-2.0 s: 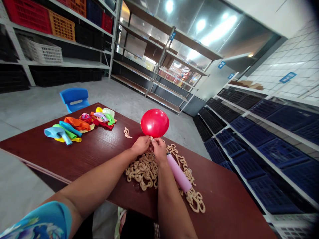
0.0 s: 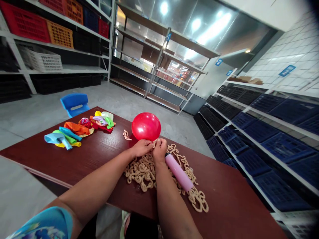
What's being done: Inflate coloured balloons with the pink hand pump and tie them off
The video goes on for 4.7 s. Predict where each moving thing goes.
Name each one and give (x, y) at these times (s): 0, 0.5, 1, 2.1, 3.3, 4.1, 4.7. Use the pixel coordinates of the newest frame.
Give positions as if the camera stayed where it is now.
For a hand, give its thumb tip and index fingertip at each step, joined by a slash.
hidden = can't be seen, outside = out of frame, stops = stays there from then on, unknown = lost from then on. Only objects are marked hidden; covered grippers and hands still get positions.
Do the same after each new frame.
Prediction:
red balloon: (146, 127) (163, 120) (169, 122) hidden hidden hidden hidden
light blue balloon: (57, 139) (57, 139) (57, 139) (53, 138) (151, 142) (122, 125) (125, 128)
pink hand pump: (178, 171) (178, 171) (178, 171) (178, 171) (178, 171) (170, 147) (159, 151)
short beige cord: (155, 143) (154, 136) hidden hidden hidden hidden hidden
left hand: (155, 144)/(151, 150) (154, 134)/(153, 138) (159, 128)/(154, 129) (55, 138)/(50, 145) (153, 138)/(162, 146) (128, 121)/(129, 119) (131, 124)/(133, 122)
right hand: (159, 140)/(158, 141) (152, 141)/(152, 141) (152, 142)/(151, 142) (149, 144)/(148, 143) (153, 146)/(152, 145) (165, 153)/(168, 146) (154, 153)/(155, 141)

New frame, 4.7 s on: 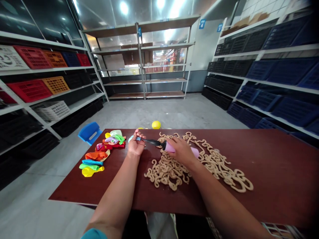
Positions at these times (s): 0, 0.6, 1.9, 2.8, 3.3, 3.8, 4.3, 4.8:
light blue balloon: (134, 139) (136, 139) (136, 141) (93, 108) (109, 114) (97, 111) stops
pink hand pump: (172, 147) (172, 148) (169, 147) (164, 140) stops
left hand: (137, 133)/(137, 131) (138, 133)/(139, 131) (139, 131)/(144, 137) (115, 108)/(115, 118) (130, 112)/(131, 123) (122, 109)/(123, 120) (126, 108)/(126, 121) (127, 107)/(127, 119)

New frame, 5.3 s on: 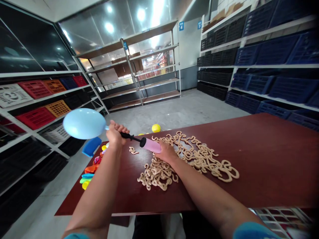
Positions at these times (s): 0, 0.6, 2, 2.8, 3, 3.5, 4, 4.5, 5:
light blue balloon: (84, 123) (58, 124) (84, 117) (65, 120) (88, 114) (57, 103) (79, 118) (71, 112) (81, 106)
left hand: (114, 120)/(116, 130) (98, 116)/(99, 128) (118, 117)/(121, 128) (102, 109)/(103, 121) (123, 116)/(125, 127) (105, 110)/(109, 122) (125, 119)/(124, 115) (117, 119)/(116, 116) (123, 121)/(121, 122)

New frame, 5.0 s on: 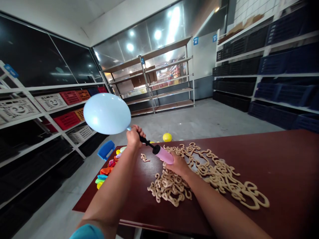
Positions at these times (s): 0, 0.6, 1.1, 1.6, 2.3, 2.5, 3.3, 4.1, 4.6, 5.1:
light blue balloon: (107, 114) (85, 112) (116, 125) (70, 107) (114, 118) (86, 110) (114, 124) (117, 127) (73, 119) (113, 137)
left hand: (139, 128)/(137, 129) (126, 123)/(123, 123) (146, 134)/(144, 135) (120, 122)/(116, 123) (146, 129)/(142, 132) (128, 121)/(125, 123) (144, 132)/(141, 134) (146, 135)/(144, 136) (124, 128)/(121, 129) (141, 140)/(139, 142)

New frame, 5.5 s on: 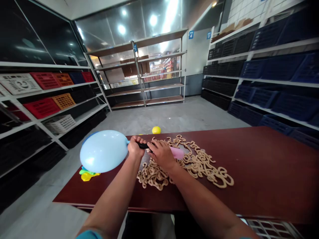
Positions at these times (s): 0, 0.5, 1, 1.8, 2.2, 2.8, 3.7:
light blue balloon: (104, 151) (119, 128) (136, 130) (157, 120) (134, 124) (104, 129) (139, 124)
pink hand pump: (167, 151) (186, 158) stops
short beige cord: (132, 150) (132, 150) (132, 150) (132, 150) (122, 149) (132, 149) (142, 145)
left hand: (137, 137)/(135, 140) (142, 146)/(141, 148) (156, 149)/(154, 149) (154, 146)/(156, 152) (131, 144)/(131, 148) (122, 143)/(124, 144) (136, 145)/(138, 147)
right hand: (149, 153)/(147, 143) (161, 148)/(163, 143) (152, 151)/(151, 149) (155, 144)/(153, 145) unknown

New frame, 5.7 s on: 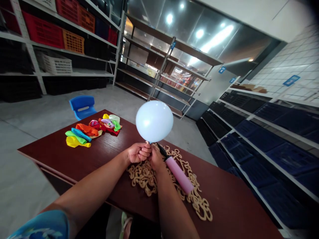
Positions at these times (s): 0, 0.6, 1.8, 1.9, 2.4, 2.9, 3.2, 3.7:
light blue balloon: (155, 121) (161, 124) (152, 128) (151, 129) (150, 128) (149, 127) (151, 128) (146, 130)
short beige cord: (150, 145) (146, 144) (149, 148) (149, 148) (150, 148) (149, 149) (151, 150) (153, 152)
left hand: (149, 145)/(145, 147) (146, 140)/(145, 146) (149, 146)/(148, 151) (149, 146)/(148, 151) (151, 145)/(149, 151) (150, 145)/(148, 151) (153, 145)/(151, 152) (156, 153)/(150, 155)

